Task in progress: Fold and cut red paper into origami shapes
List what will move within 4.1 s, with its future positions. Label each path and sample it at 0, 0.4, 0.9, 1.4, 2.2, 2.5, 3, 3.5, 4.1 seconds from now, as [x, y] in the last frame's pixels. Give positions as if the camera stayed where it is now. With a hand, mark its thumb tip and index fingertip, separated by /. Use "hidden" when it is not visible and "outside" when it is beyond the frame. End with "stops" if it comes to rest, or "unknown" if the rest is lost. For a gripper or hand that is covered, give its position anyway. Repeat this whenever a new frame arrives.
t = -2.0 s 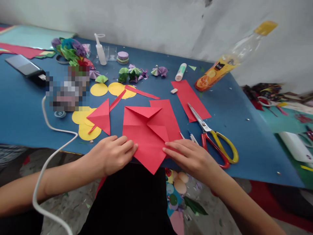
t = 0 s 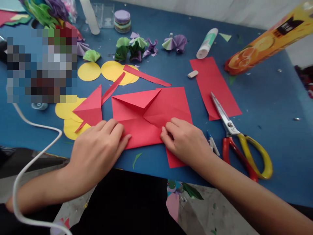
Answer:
left hand: [131, 136]/[122, 137] [165, 180]/[160, 140] [163, 185]/[161, 144] [159, 191]/[162, 148] [119, 190]/[126, 156] [133, 173]/[133, 149] [154, 182]/[158, 138] [154, 190]/[160, 141] [154, 190]/[162, 143]
right hand: [165, 126]/[167, 135] [166, 131]/[169, 138] [168, 131]/[171, 139] [167, 154]/[165, 143] [180, 147]/[171, 133] [168, 138]/[172, 138] [162, 133]/[171, 134] [165, 134]/[171, 134] [164, 136]/[171, 134]

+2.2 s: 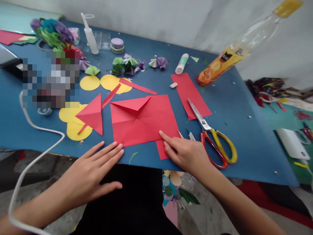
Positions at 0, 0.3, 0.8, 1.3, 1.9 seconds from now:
left hand: [118, 182]/[123, 152] [130, 164]/[130, 145] [148, 170]/[149, 135] [149, 177]/[152, 138] [148, 178]/[153, 139]
right hand: [167, 141]/[160, 131] [157, 135]/[161, 135] [153, 132]/[160, 132] [155, 132]/[160, 132] [155, 133]/[160, 131]

